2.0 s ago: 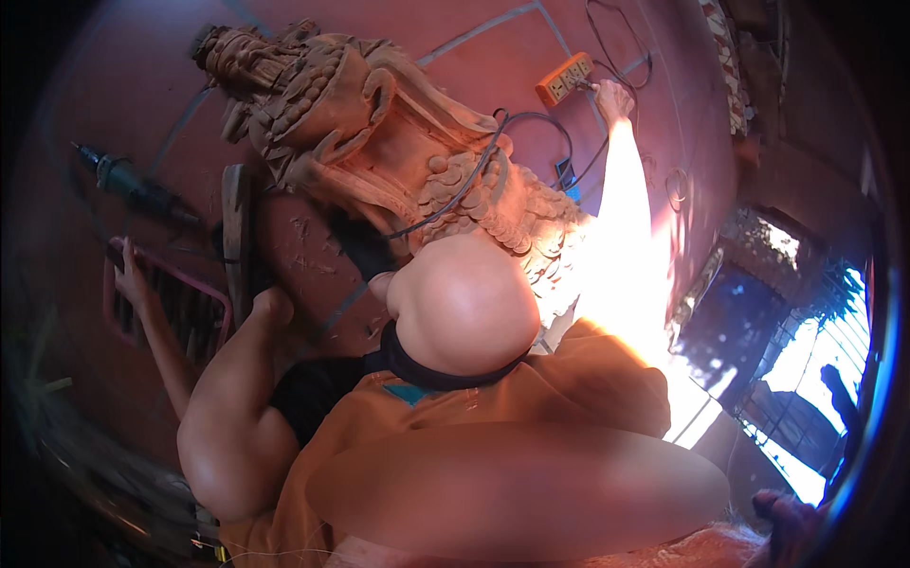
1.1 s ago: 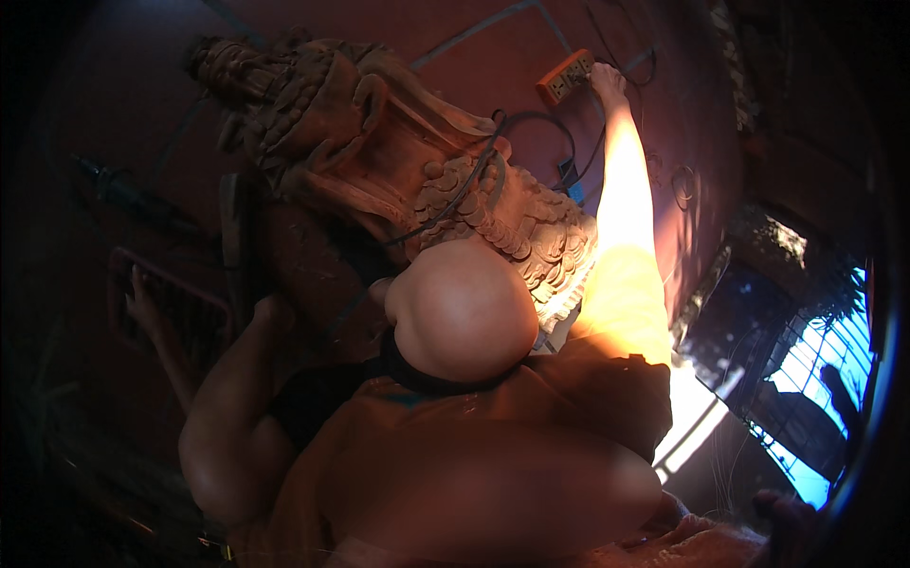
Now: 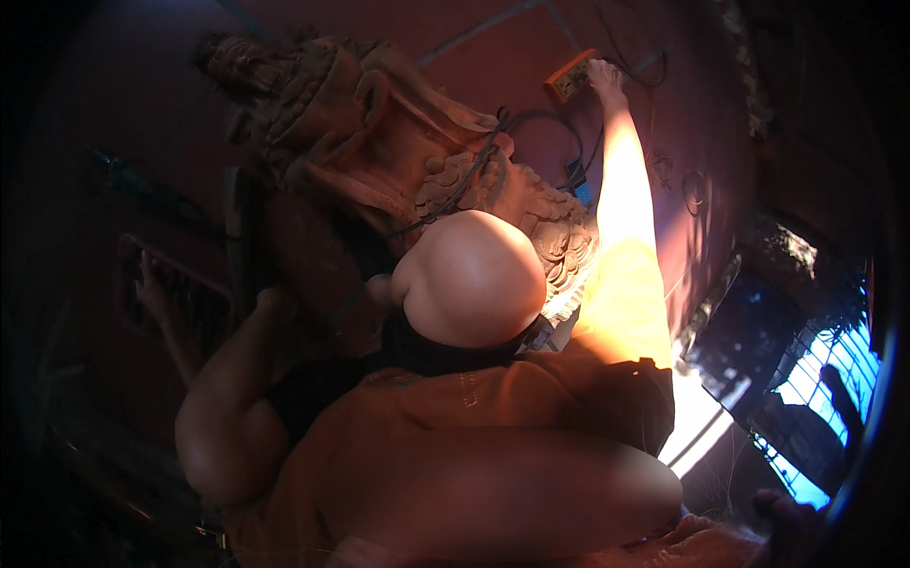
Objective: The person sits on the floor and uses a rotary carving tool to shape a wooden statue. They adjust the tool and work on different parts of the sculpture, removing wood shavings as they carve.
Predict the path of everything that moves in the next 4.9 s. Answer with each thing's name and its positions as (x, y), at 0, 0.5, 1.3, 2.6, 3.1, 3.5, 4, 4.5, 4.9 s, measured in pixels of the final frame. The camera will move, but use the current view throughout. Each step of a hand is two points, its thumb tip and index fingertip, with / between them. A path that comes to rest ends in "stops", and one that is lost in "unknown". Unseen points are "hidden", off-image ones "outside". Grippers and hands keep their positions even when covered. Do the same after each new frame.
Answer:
left hand: (247, 380)/(271, 313) (250, 321)/(282, 283) (187, 301)/(202, 297) (182, 315)/(165, 315) (201, 324)/(191, 332) (197, 322)/(188, 329) (178, 339)/(174, 342) (133, 258)/(135, 247) (179, 178)/(166, 195)
right hand: (593, 67)/(590, 66) (584, 70)/(587, 69) (585, 72)/(584, 72) (377, 196)/(360, 185) (352, 201)/(335, 192) (271, 172)/(258, 163) (212, 187)/(223, 169) (205, 211)/(211, 203) (214, 251)/(207, 234)

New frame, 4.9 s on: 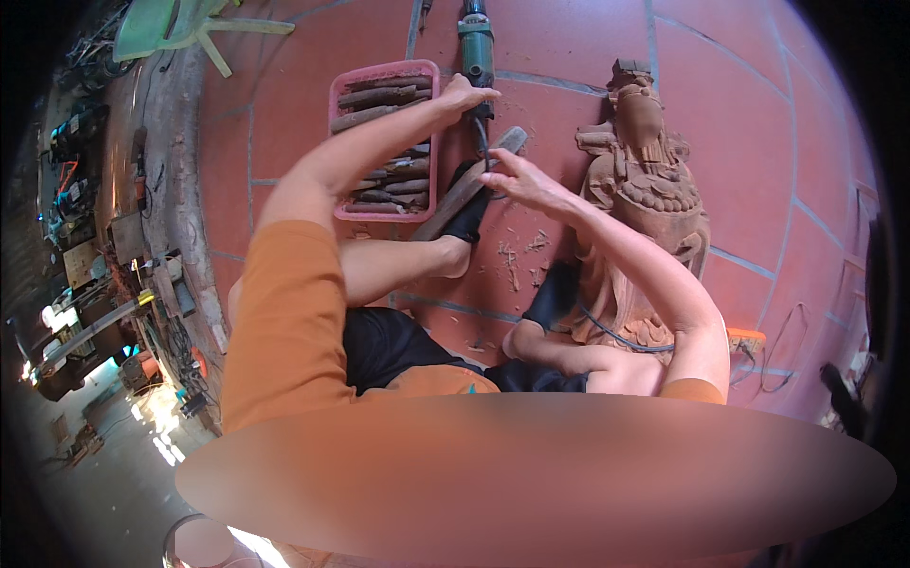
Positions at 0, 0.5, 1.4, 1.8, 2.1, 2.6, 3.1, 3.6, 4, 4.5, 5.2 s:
green corded rotary carving tool: (476, 51) (474, 44) (475, 60) (478, 227) (507, 370) (556, 393) (594, 382) (645, 364) (655, 351) (635, 335) (631, 373)
left hand: (501, 95)/(466, 85) (496, 78)/(474, 68) (431, 149)/(517, 86) (372, 310)/(561, 222) (384, 401)/(566, 351) (448, 397)/(574, 406) (499, 380)/(597, 396) (553, 352)/(568, 338) (555, 363)/(584, 323) (557, 383)/(579, 313) (515, 404)/(562, 360)
right hand: (481, 176)/(481, 156) (457, 212)/(456, 177) (521, 180)/(522, 176) (593, 263)/(581, 219) (618, 387)/(550, 287) (588, 434)/(556, 322) (623, 405)/(601, 321) (656, 390)/(655, 314) (696, 375)/(677, 302) (662, 349)/(672, 292) (646, 417)/(658, 313)

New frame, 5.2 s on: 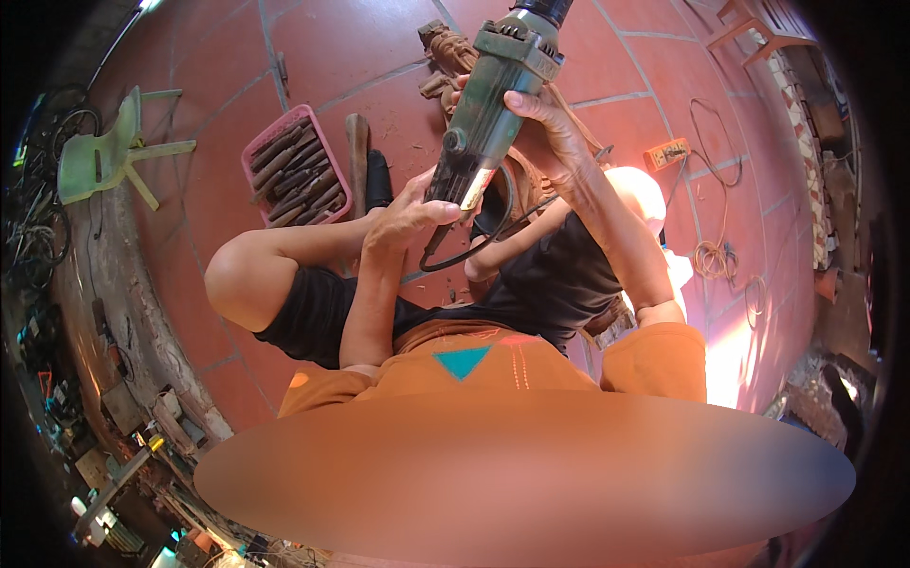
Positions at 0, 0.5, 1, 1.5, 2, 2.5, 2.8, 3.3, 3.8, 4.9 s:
green corded rotary carving tool: (493, 106) (489, 108) (482, 112) (472, 118) (494, 91) (524, 75) (518, 78) (541, 71) (568, 58) (623, 49)
left hand: (456, 211)/(478, 180) (478, 209)/(472, 154) (477, 198)/(465, 146) (440, 213)/(477, 186) (450, 181)/(449, 136) (450, 167)/(445, 143) (431, 165)/(431, 160) (392, 148)/(383, 152) (371, 163)/(354, 170) (398, 204)/(391, 199)
right hand: (508, 94)/(474, 69) (501, 95)/(473, 68) (489, 98)/(472, 71) (494, 101)/(450, 83) (511, 89)/(478, 51) (526, 93)/(501, 38) (524, 92)/(500, 37) (576, 67)/(556, 14) (624, 42)/(605, 16) (693, 66)/(674, 33)

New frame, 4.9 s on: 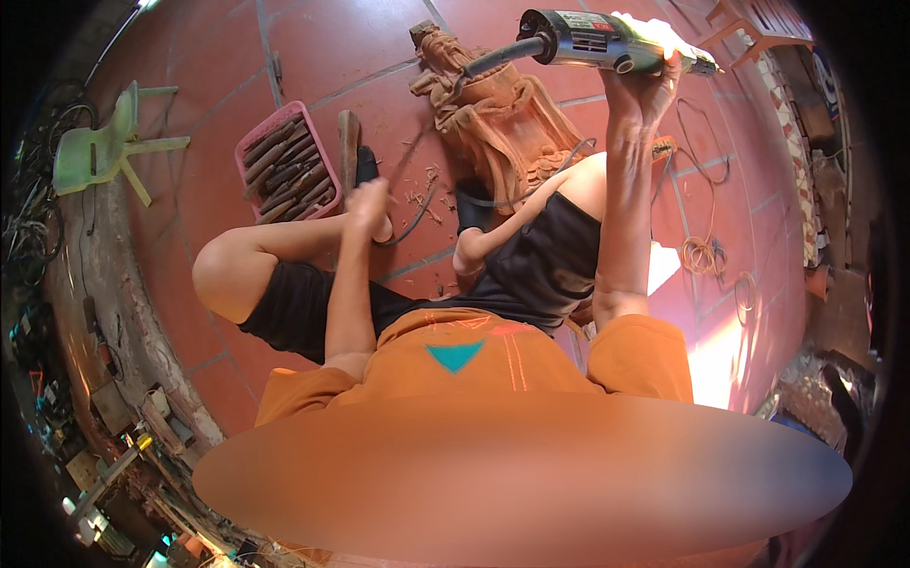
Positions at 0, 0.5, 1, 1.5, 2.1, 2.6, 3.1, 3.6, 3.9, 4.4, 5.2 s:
green corded rotary carving tool: (604, 43) (569, 50) (471, 86) (455, 101) (450, 109) (453, 106) (451, 107) (451, 108) (452, 110) (469, 103) (452, 100)
left hand: (387, 198)/(380, 193) (388, 160)/(368, 139) (434, 143)/(407, 105) (450, 149)/(417, 114) (444, 154)/(418, 122) (442, 153)/(417, 124) (446, 155)/(420, 127) (445, 157)/(423, 128) (450, 158)/(421, 124) (434, 155)/(449, 141) (458, 174)/(418, 131)
right hand: (672, 56)/(654, 26) (616, 39)/(600, 18) (478, 54)/(466, 51) (450, 79)/(446, 77) (437, 94)/(444, 85) (437, 97)/(442, 90) (435, 99)/(441, 93) (435, 102)/(440, 94) (439, 101)/(443, 92) (486, 61)/(448, 65) (461, 74)/(444, 69)

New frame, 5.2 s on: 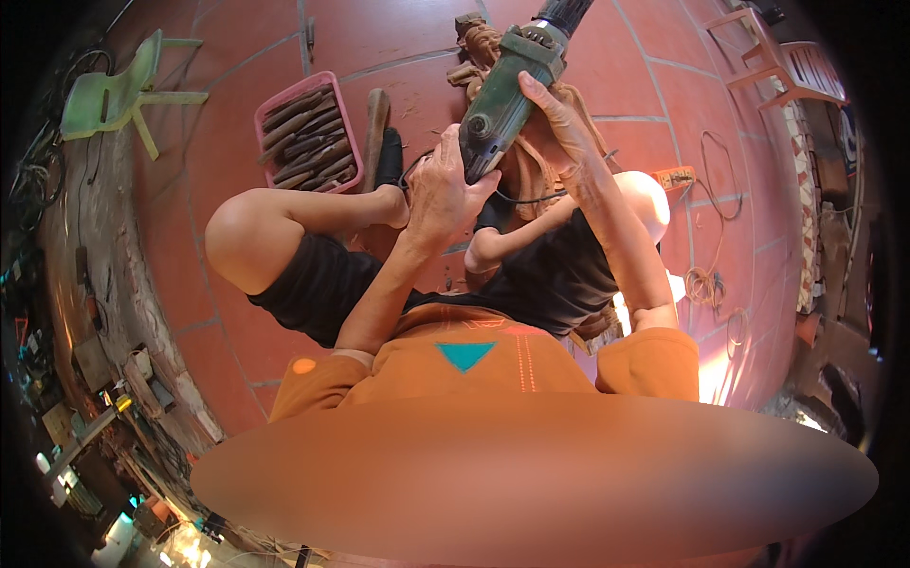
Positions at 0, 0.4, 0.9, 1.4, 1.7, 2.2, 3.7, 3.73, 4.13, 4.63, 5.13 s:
green corded rotary carving tool: (505, 99) (516, 105) (513, 115) (529, 113) (522, 112) (550, 116) (572, 108) (571, 108) (560, 105) (551, 106) (541, 111)
left hand: (497, 175)/(464, 125) (512, 180)/(476, 124) (509, 161)/(483, 126) (533, 186)/(491, 127) (528, 179)/(487, 125) (541, 204)/(508, 130) (495, 164)/(512, 141) (495, 166)/(512, 143) (496, 165)/(512, 143) (507, 173)/(506, 137) (498, 169)/(497, 140)
right hand: (523, 77)/(501, 66) (529, 83)/(502, 73) (526, 89)/(495, 78) (554, 98)/(504, 71) (544, 99)/(497, 74) (591, 88)/(521, 64) (612, 71)/(559, 58) (609, 71)/(558, 60) (585, 60)/(536, 68) (571, 63)/(531, 73) (564, 67)/(532, 72)

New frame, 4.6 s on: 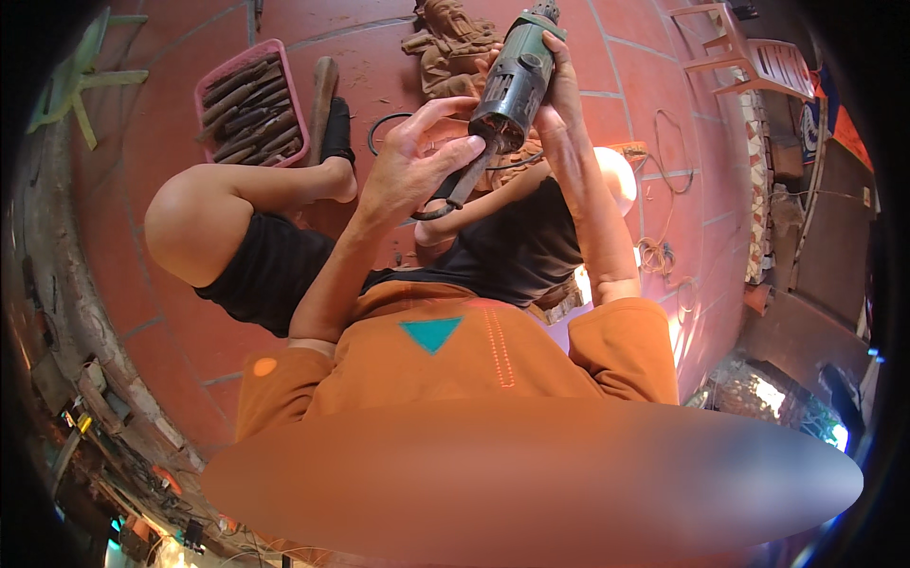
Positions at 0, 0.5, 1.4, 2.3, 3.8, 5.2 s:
green corded rotary carving tool: (519, 77) (506, 81) (498, 82) (492, 83) (526, 83) (498, 87)
left hand: (479, 143)/(476, 105) (469, 138)/(466, 107) (468, 138)/(444, 114) (460, 143)/(441, 131) (464, 146)/(458, 128) (477, 123)/(468, 105)
right hand: (546, 35)/(500, 42) (536, 39)/(499, 41) (519, 40)/(493, 44) (523, 39)/(504, 42) (560, 31)/(504, 39) (521, 43)/(474, 45)

